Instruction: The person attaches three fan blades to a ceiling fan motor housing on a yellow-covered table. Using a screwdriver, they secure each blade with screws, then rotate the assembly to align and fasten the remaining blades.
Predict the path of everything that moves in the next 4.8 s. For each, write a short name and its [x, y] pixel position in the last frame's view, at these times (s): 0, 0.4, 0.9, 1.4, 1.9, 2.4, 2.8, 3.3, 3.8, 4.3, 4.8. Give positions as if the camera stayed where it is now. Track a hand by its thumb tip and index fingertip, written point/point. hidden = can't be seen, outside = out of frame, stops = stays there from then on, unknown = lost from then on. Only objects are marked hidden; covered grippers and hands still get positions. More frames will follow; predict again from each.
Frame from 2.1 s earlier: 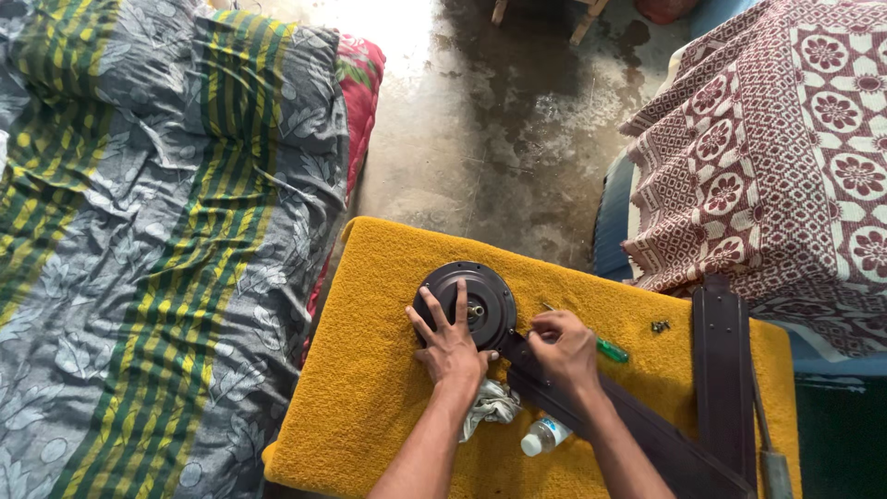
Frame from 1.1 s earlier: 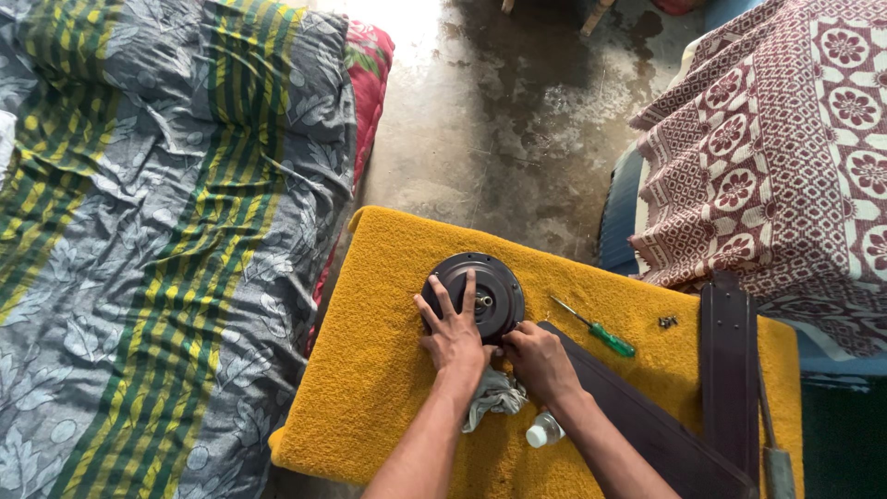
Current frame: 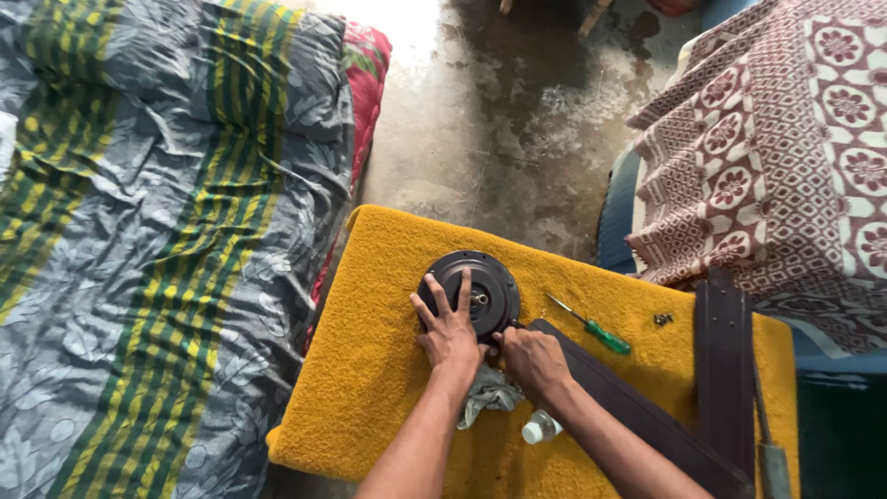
round fan motor housing: [468, 297] [469, 299] [469, 300] [469, 302] [473, 308] [478, 314] [477, 313] [468, 311] stops
green-handled screwdriver: [590, 326] [590, 326] [590, 326] [590, 326] [590, 326] [650, 347] [720, 391] [626, 378] [606, 382] [571, 377] [537, 380]
left hand: [483, 349]/[467, 268] [484, 352]/[467, 268] [482, 354]/[468, 271] [485, 356]/[467, 272] [496, 361]/[466, 276] [505, 358]/[474, 282] [516, 348]/[494, 344] [510, 351]/[499, 349] [497, 355]/[463, 300] [496, 355]/[463, 278] [495, 356]/[461, 278]
right hand: [497, 340]/[512, 351] [498, 339]/[514, 351] [499, 340]/[515, 355] [499, 344]/[518, 352] [565, 330]/[578, 330] [599, 342]/[606, 333] [591, 356]/[594, 342] [571, 362]/[575, 348] [572, 360]/[559, 348] [554, 355]/[549, 343] [558, 358]/[539, 330]

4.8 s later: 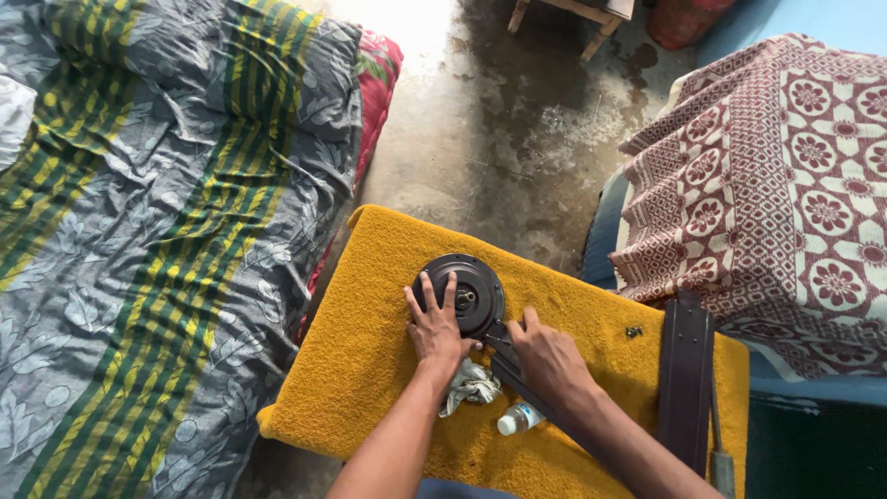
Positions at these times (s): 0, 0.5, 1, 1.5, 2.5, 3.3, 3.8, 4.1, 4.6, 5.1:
green-handled screwdriver: [516, 342] [509, 337] [500, 337] [499, 342] [493, 336] [522, 325] [521, 322] [522, 321] [514, 320] [509, 319]
right hand: [535, 351]/[519, 324] [529, 339]/[530, 333] [519, 340]/[526, 341] [527, 354]/[530, 358] [510, 347]/[526, 347] [547, 327]/[542, 327] [543, 336]/[540, 331] [540, 325]/[544, 322] [537, 325]/[541, 326] [534, 322]/[538, 330]

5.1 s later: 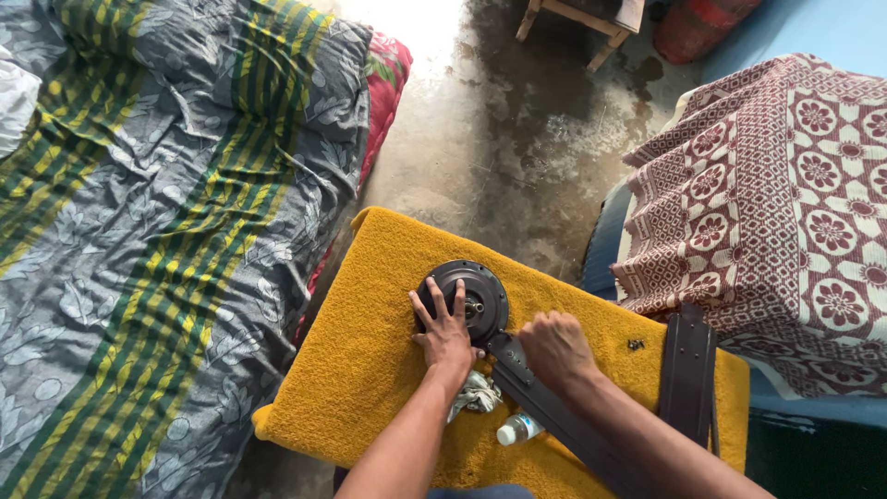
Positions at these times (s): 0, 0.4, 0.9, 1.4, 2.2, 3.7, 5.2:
round fan motor housing: [462, 304] [461, 305] [462, 304] [462, 304] [463, 304] [466, 317] [461, 327]
dark brown fan blade: [592, 434] [592, 434] [592, 434] [592, 434] [592, 434] [610, 430] [579, 231]
green-handled screwdriver: [523, 333] [521, 330] [528, 331] [533, 331] [520, 321] [602, 358] [569, 330]
left hand: [478, 353]/[461, 279] [478, 353]/[460, 278] [476, 354]/[460, 278] [476, 353]/[461, 278] [479, 352]/[461, 278] [485, 332]/[486, 280] [481, 327]/[440, 287]
right hand: [538, 334]/[542, 342] [528, 330]/[536, 327] [549, 332]/[547, 335] [536, 332]/[547, 343] [539, 342]/[543, 341] [527, 425]/[558, 378] [485, 355]/[503, 353]

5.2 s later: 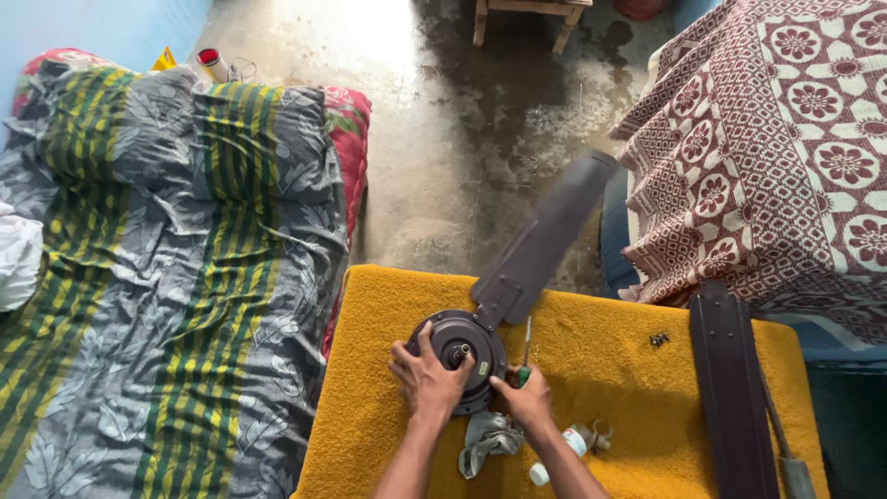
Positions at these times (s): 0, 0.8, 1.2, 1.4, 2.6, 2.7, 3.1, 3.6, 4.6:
round fan motor housing: [456, 362] [471, 360] [467, 355] [467, 359] [480, 364] [480, 364] [470, 366] [456, 364] [450, 356]
dark brown fan blade: [546, 236] [396, 224] [397, 225] [397, 225] [397, 225] [397, 225] [392, 228] [441, 211] [436, 203]
dark brown fan blade: [730, 395] [730, 395] [730, 395] [746, 391] [685, 416] [694, 405] [700, 403] [652, 424] [639, 393]
green-handled screwdriver: [525, 367] [556, 353] [599, 378] stops
left hand: [475, 357]/[426, 326] [483, 367]/[412, 345] [478, 364]/[411, 342] [485, 366]/[416, 348] [574, 371]/[575, 364] [575, 383]/[575, 385] [474, 402]/[478, 415] [442, 402]/[445, 411] [534, 386]/[519, 385]
right hand: [494, 379]/[513, 371] [531, 360]/[545, 356] [623, 365]/[636, 355] [670, 376]/[722, 356] [651, 378]/[647, 372] [643, 363]/[644, 369] [615, 351]/[631, 365] [589, 375]/[605, 390] [628, 336]/[623, 328]

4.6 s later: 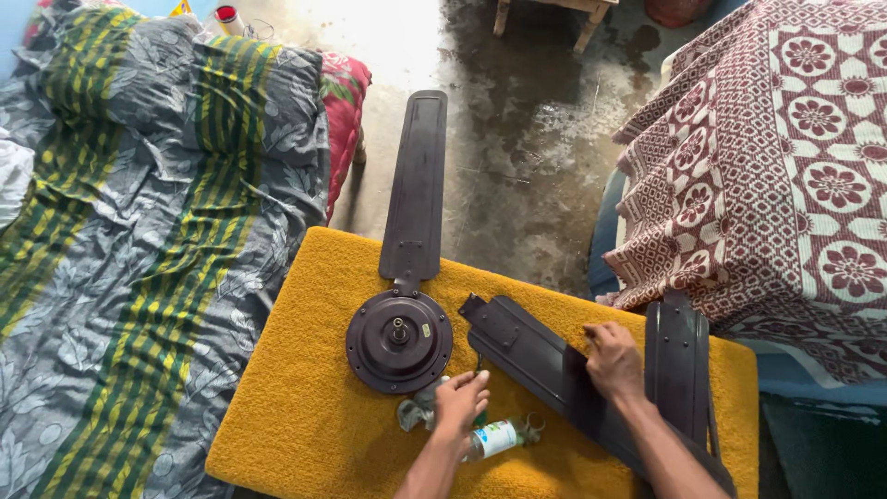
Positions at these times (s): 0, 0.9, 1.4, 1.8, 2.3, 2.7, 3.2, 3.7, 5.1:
dark brown fan blade: [589, 398] [596, 421] [595, 430] [591, 424] [587, 422] [586, 419] [585, 417] [572, 424] [551, 434]
small screw: [589, 331] [556, 333] [460, 349] [457, 347] [452, 345] [453, 344] hidden hidden [459, 351]
left hand: [485, 375]/[474, 374] [498, 380]/[501, 377] [494, 388]/[497, 381] [498, 381]/[498, 382] [491, 376]/[492, 377] [494, 376]/[497, 379] [487, 383]/[493, 375] [493, 382]/[493, 385] [480, 382]/[473, 386]
right hand: [588, 339]/[585, 331] [554, 347]/[556, 335] [463, 353]/[458, 346] [456, 350]/[454, 342] [452, 347]/[446, 339] [454, 344]/[446, 337] [461, 351]/[460, 341] [444, 336]/[462, 346] [473, 332]/[492, 344]

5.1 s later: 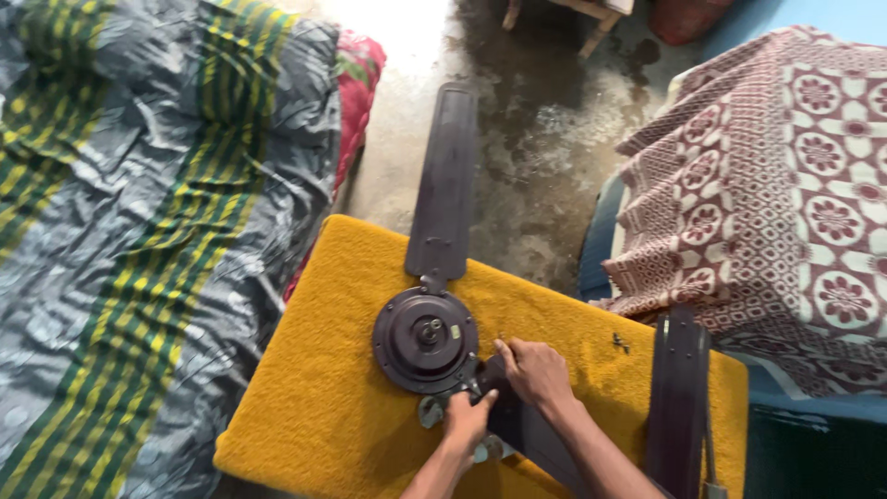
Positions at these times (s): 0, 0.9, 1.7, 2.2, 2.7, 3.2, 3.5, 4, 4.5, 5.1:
small screw: [617, 340] [602, 349] [465, 385] [461, 386] [459, 383] [456, 387] [457, 388] hidden hidden hidden
left hand: [496, 394]/[486, 395] [461, 385]/[434, 372] [448, 399]/[429, 326] [447, 401]/[427, 325] [445, 401]/[427, 325] stops
right hand: [499, 345]/[514, 357] [598, 353]/[599, 347] [473, 384]/[466, 378] [464, 382]/[467, 379] [476, 389]/[466, 382] [457, 385]/[470, 384] [467, 388]/[465, 381] [465, 385]/[471, 379] [454, 379]/[468, 388] [454, 382]/[473, 388]

